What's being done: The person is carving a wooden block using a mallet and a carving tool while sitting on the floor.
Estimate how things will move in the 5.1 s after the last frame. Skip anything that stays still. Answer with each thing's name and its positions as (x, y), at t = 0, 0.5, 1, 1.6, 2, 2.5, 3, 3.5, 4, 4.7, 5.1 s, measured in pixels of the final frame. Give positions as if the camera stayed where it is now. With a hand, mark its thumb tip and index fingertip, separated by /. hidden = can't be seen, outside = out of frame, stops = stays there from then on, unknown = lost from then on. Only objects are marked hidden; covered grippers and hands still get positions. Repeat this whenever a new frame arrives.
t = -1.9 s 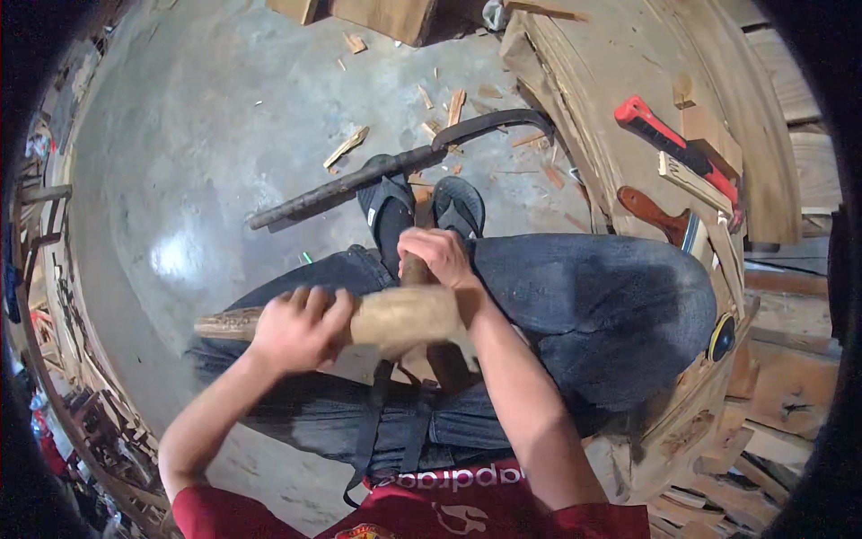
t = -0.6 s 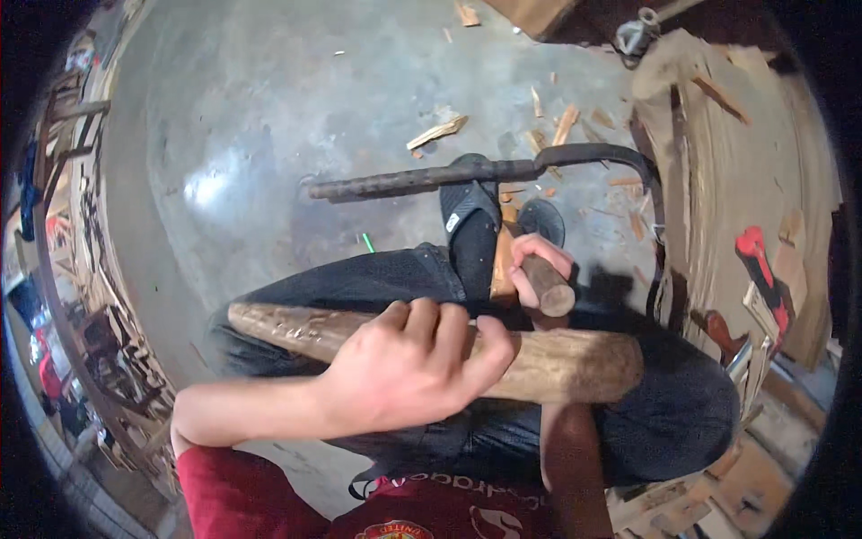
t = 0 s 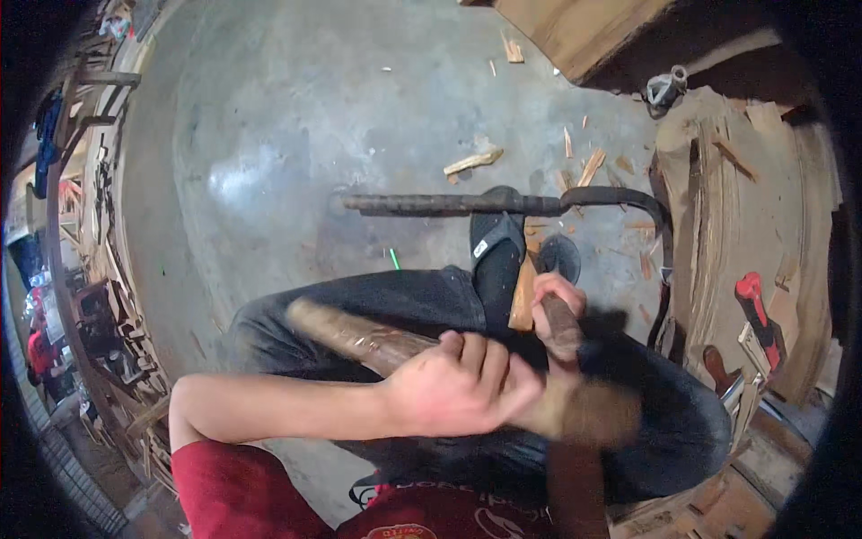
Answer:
wooden club mallet: (465, 379) (454, 396) (460, 411) (497, 323) (545, 294) (579, 278) (562, 328) (512, 318) (439, 284) (498, 316) (498, 316)
wooden-handled chisel: (554, 305) (544, 306) (593, 267) (594, 226) (585, 232) (573, 240) (586, 239) (600, 238) (613, 237) (607, 240) (595, 248)
left hand: (489, 369)/(493, 350) (477, 406)/(488, 385) (470, 422)/(488, 402) (477, 341)/(503, 298) (518, 309)/(540, 260) (567, 296)/(572, 245) (537, 330)/(565, 283) (501, 343)/(533, 286) (460, 286)/(438, 219) (503, 258)/(478, 240) (533, 293)/(506, 296)
right hand: (530, 297)/(540, 293) (525, 302)/(535, 298) (573, 275)/(577, 264) (568, 241)/(563, 236) (547, 250)/(548, 242) (554, 242)/(549, 235) (543, 251)/(560, 222) (531, 256)/(542, 236) (589, 230)/(591, 228) (592, 223)/(593, 232) (570, 236)/(571, 243)

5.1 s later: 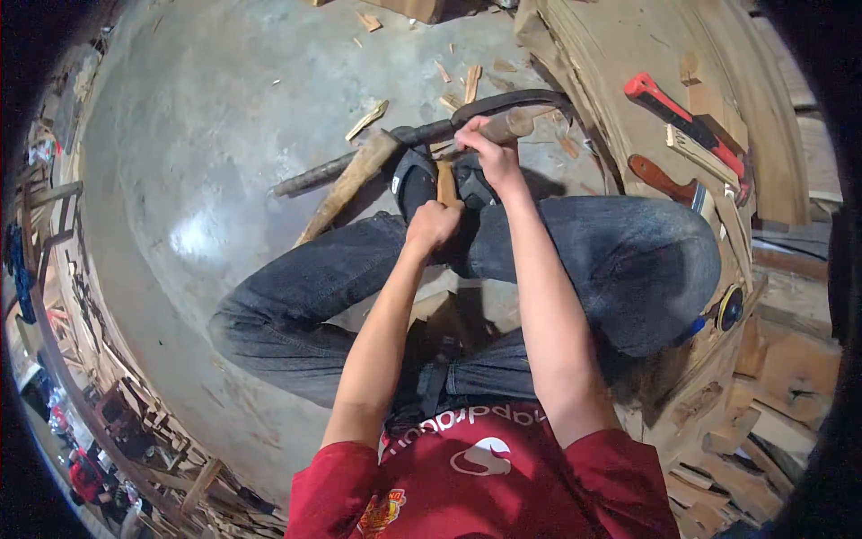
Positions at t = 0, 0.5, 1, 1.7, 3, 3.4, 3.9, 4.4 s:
wooden club mallet: (347, 185) (356, 189) (377, 161) (425, 377) (477, 324) (476, 271) (462, 279) (422, 320)
wooden-handled chisel: (485, 135) (477, 137) (469, 156) hidden hidden hidden hidden hidden
left hand: (461, 207)/(443, 223) (388, 185)/(362, 176) (366, 175)/(348, 141) (408, 238)/(422, 148) (412, 230)/(429, 149) (425, 220)/(430, 151) (443, 224)/(447, 167) (439, 268)/(458, 200)
right hand: (455, 134)/(461, 141) (455, 138)/(456, 149) (444, 156)/(449, 158) (433, 172)/(440, 161) (466, 152)/(466, 149) (452, 160)/(456, 146) (436, 161)/(444, 135) (436, 181)/(439, 162)

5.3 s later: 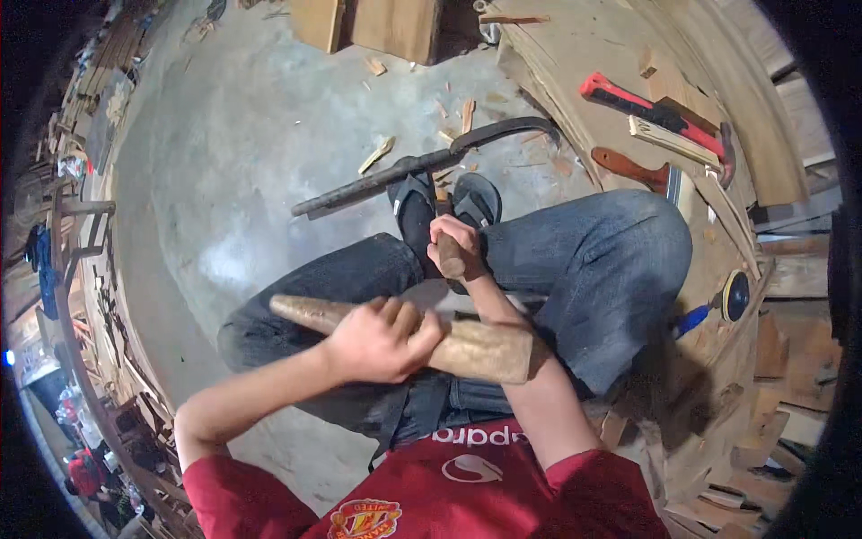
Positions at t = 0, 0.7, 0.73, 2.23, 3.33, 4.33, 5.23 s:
wooden club mallet: (411, 337) (410, 281) (408, 268) (337, 237) stops
wooden-handled chisel: (448, 243) (463, 235) (461, 229) (529, 143) (440, 183) (442, 156) (495, 145)
carved orange wooden block: (443, 213) (443, 213) (443, 213) (443, 222) (383, 211) (384, 223) (445, 227)
left hand: (419, 341)/(431, 312) (414, 308)/(429, 245) (412, 295)/(424, 239) (436, 233)/(419, 233) (408, 264)/(375, 242) (387, 270)/(411, 254) (445, 231)/(450, 250)
right hand: (431, 245)/(441, 238) (441, 230)/(451, 225) (442, 229)/(451, 225) (522, 122)/(521, 123) (383, 157)/(404, 153) (404, 152)/(411, 146) (476, 129)/(481, 137)

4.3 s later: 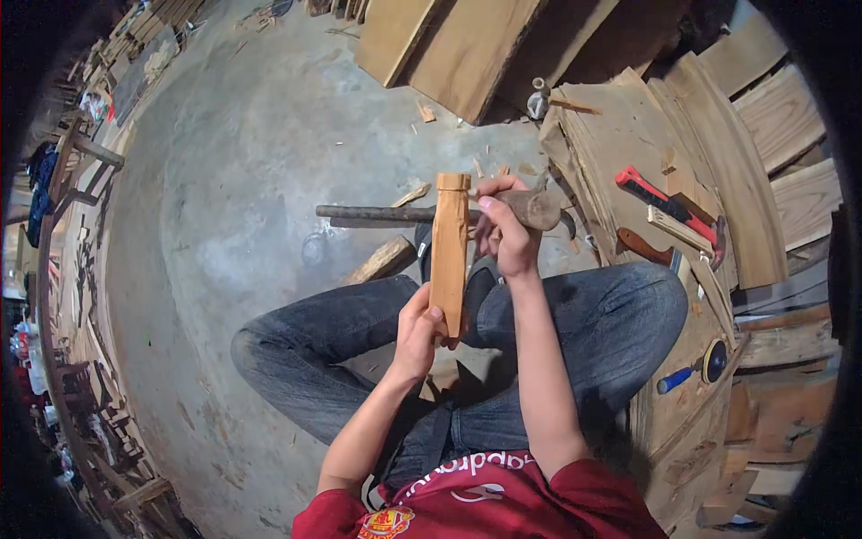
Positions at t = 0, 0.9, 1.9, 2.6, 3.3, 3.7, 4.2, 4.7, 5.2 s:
wooden club mallet: (368, 269) (368, 269) (368, 269) (364, 272) (417, 209) (420, 257) (406, 275) (410, 240) (367, 215)
wooden-handled chisel: (512, 210) (550, 211) (472, 215) (474, 215) (468, 222) (471, 225) (473, 228) (476, 232) (485, 222)
carved orange wooden block: (450, 256) (464, 278) stops
left hand: (436, 301)/(456, 291) (460, 282)/(459, 301) (387, 245)/(380, 258) (362, 286)/(354, 278) (415, 233)/(403, 190) (433, 269)/(435, 222) (437, 272)/(436, 228) (416, 253)/(412, 206) (378, 220)/(360, 214)
right hand: (484, 198)/(485, 195) (538, 194)/(540, 202) (451, 218)/(456, 223) (452, 215)/(458, 220) (446, 228)/(451, 228) (442, 239)/(448, 211) (452, 238)/(453, 218) (457, 247)/(461, 238) (467, 238)/(473, 231)

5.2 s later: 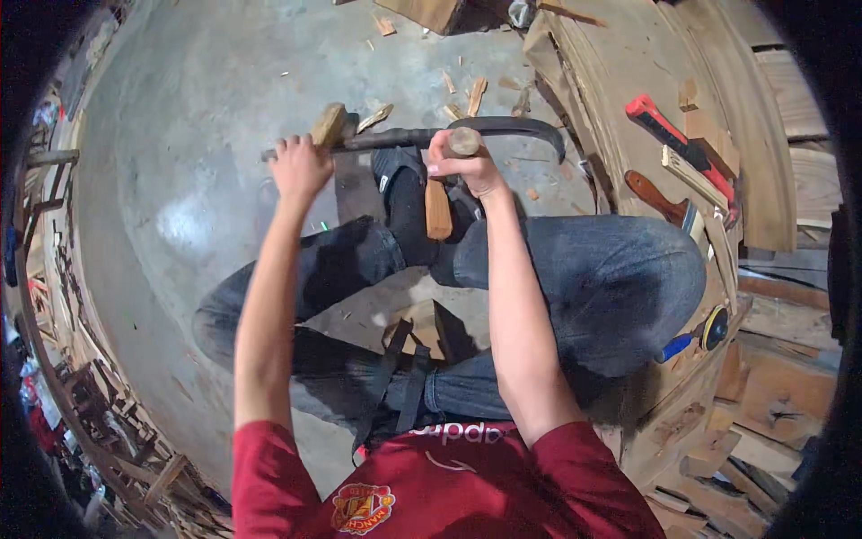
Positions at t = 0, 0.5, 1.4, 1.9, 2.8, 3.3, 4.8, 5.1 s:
wooden club mallet: (312, 155) (293, 148) (293, 148) (293, 148) (304, 143) (343, 147) (218, 191) (218, 191)
wooden-handled chisel: (455, 151) (504, 113) (448, 150) (439, 153) (442, 176) (440, 167) (407, 147) (319, 212)
carved orange wooden block: (436, 202) (436, 193) (433, 204) (432, 206) (432, 205) (432, 205) (385, 156) (319, 158)
left hand: (330, 155)/(311, 151) (456, 213)/(429, 221) (445, 236)/(432, 211) (441, 234)/(433, 217) (316, 159)/(279, 149) (291, 205)/(281, 169) (382, 159)/(397, 152) (346, 174)/(337, 147)
right hand: (433, 172)/(442, 163) (490, 134)/(507, 128) (424, 160)/(433, 157) (419, 171)/(427, 164) (427, 196)/(430, 182) (430, 184)/(427, 172) (399, 190)/(413, 169) (315, 286)/(331, 262)

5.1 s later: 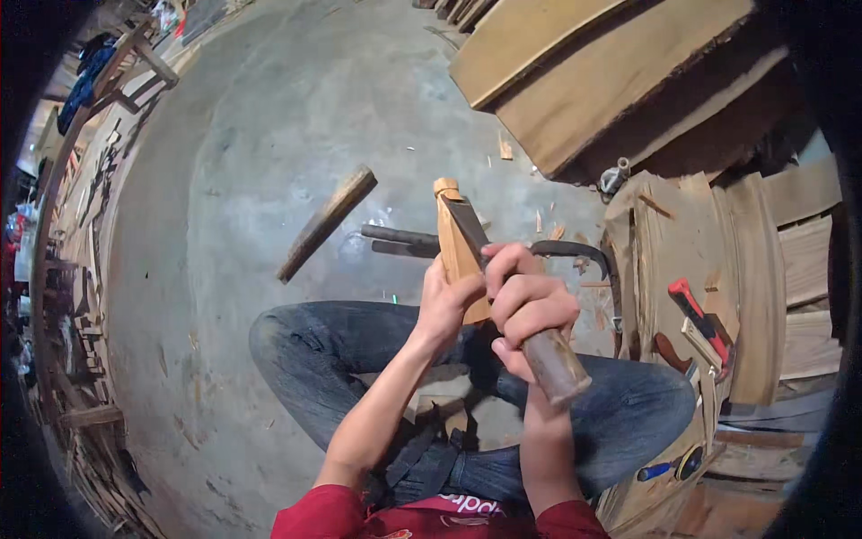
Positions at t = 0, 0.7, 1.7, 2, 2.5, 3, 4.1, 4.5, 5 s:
wooden-handled chisel: (519, 305) (644, 306) (539, 285) (552, 289) (553, 289) (606, 273) (542, 284) (542, 279) (544, 269)
carved orange wooden block: (459, 251) (507, 342) (475, 336) (471, 344) (502, 323) (502, 311) (502, 312) stops
left hand: (484, 276)/(479, 250) (526, 391)/(524, 356) (488, 388)/(488, 335) (460, 404)/(495, 355) (494, 382)/(495, 329) (502, 340)/(491, 320) (500, 329)/(485, 319) (503, 323)/(484, 319) (476, 280)/(454, 277)
right hand: (492, 350)/(511, 339) (650, 337)/(647, 327) (498, 273)/(496, 251) (518, 272)/(510, 267) (518, 287)/(496, 240) (601, 252)/(602, 266) (535, 268)/(538, 277) (529, 264)/(531, 275) (532, 253)/(536, 262)

